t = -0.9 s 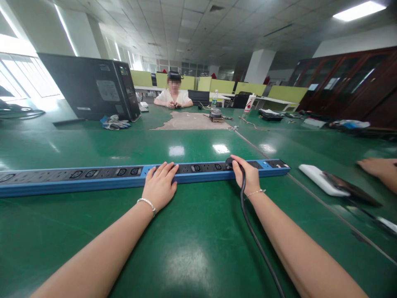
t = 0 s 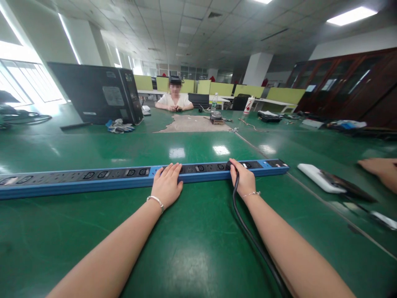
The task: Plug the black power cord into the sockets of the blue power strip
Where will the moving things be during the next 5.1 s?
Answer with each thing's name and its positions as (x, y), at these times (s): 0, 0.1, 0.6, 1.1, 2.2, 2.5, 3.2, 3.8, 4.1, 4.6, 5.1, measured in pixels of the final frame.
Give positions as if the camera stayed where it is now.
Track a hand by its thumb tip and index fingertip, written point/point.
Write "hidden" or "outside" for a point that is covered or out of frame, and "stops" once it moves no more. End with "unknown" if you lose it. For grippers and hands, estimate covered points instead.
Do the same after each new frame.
black power cord with plug: (231, 166) (232, 165) (195, 166) (185, 167) (192, 170) (191, 167) (150, 166) (154, 170) (154, 170) (109, 169) (111, 174)
left hand: (181, 181)/(182, 166) (181, 180)/(181, 166) (181, 178)/(181, 168) (182, 178)/(183, 162) (191, 170)/(192, 169) (192, 166)/(191, 160) (154, 169)/(152, 163) (159, 173)/(157, 167) (158, 170)/(155, 165) (113, 171)/(111, 164) (118, 176)/(116, 169)
right hand: (232, 166)/(229, 160) (236, 164)/(233, 159) (198, 165)/(194, 160) (188, 166)/(186, 161) (197, 178)/(194, 165) (196, 179)/(194, 165) (196, 181)/(194, 165) (196, 181)/(191, 166) stops

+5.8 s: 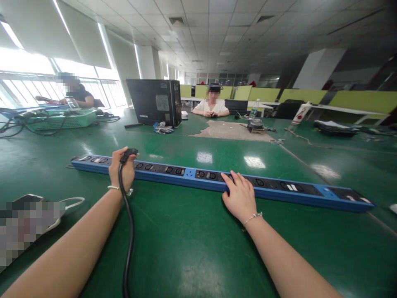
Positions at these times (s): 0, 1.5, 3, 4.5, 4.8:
black power cord with plug: (129, 153) (188, 173) (223, 176) (274, 172) (278, 180)
left hand: (136, 157)/(129, 150) (190, 174)/(191, 167) (225, 177)/(224, 172) (225, 187)/(219, 172) (225, 187)/(219, 172)
right hand: (228, 190)/(223, 175) (234, 189)/(231, 172) (239, 186)/(236, 171) (273, 173)/(269, 166) (283, 181)/(278, 174)

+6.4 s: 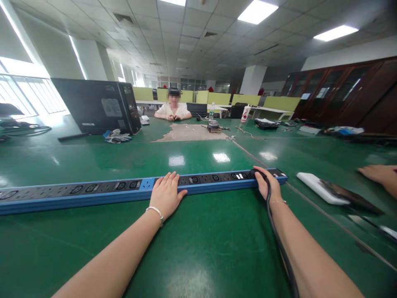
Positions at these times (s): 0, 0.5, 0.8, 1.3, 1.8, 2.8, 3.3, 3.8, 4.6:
black power cord with plug: (254, 173) (266, 168) (262, 171) (268, 166) (255, 170) (249, 168) (227, 173) (226, 175) (186, 176)
right hand: (256, 173)/(253, 168) (271, 169)/(268, 164) (266, 170)/(264, 166) (271, 168)/(268, 163) (257, 169)/(255, 165) (256, 167)/(252, 163) (228, 172)/(226, 168) (226, 176)/(224, 170) (191, 175)/(187, 170)

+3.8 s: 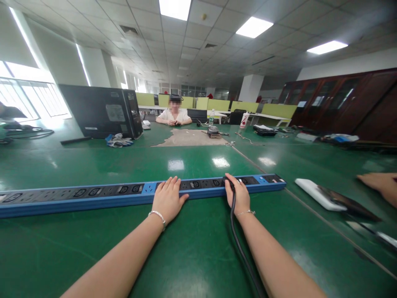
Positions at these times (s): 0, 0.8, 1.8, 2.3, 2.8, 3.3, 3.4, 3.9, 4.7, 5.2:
black power cord with plug: (226, 180) (188, 181) (188, 190) (189, 186) (180, 173) (147, 182) (147, 183) (148, 189) (108, 177) (106, 186)
right hand: (227, 182)/(225, 175) (192, 180)/(189, 175) (188, 191)/(184, 177) (197, 195)/(191, 180) stops

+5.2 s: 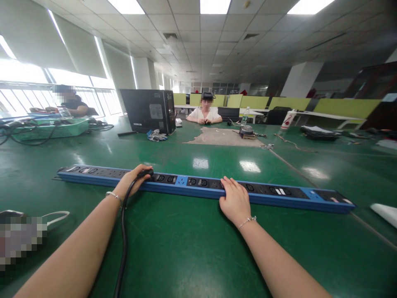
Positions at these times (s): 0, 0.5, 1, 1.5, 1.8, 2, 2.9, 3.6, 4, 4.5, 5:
black power cord with plug: (147, 173) (147, 178) (148, 166) (179, 176) (178, 177) (180, 180) (200, 173) (213, 179) (215, 180) (212, 187) (211, 183)
left hand: (149, 174)/(149, 168) (150, 179)/(152, 173) (152, 170)/(150, 163) (182, 178)/(182, 172) (181, 179)/(181, 172) (183, 181)/(184, 175) (203, 177)/(203, 169) (216, 182)/(216, 175) (218, 183)/(217, 177) (210, 188)/(215, 182) (208, 192)/(208, 180)

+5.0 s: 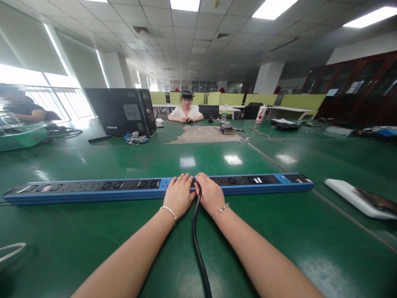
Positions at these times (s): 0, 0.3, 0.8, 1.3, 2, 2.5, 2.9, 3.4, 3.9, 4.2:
black power cord with plug: (195, 181) (196, 181) (231, 168) (242, 177) (278, 174) (273, 176) (273, 176) (274, 176) (293, 172) (285, 172)
right hand: (197, 183)/(194, 178) (198, 183)/(194, 177) (229, 169)/(227, 161) (243, 178)/(239, 172) (279, 173)/(281, 167) (275, 175)/(272, 170) (273, 177)/(270, 171) (275, 177)/(272, 172) (297, 171)/(297, 165) (288, 174)/(286, 169)

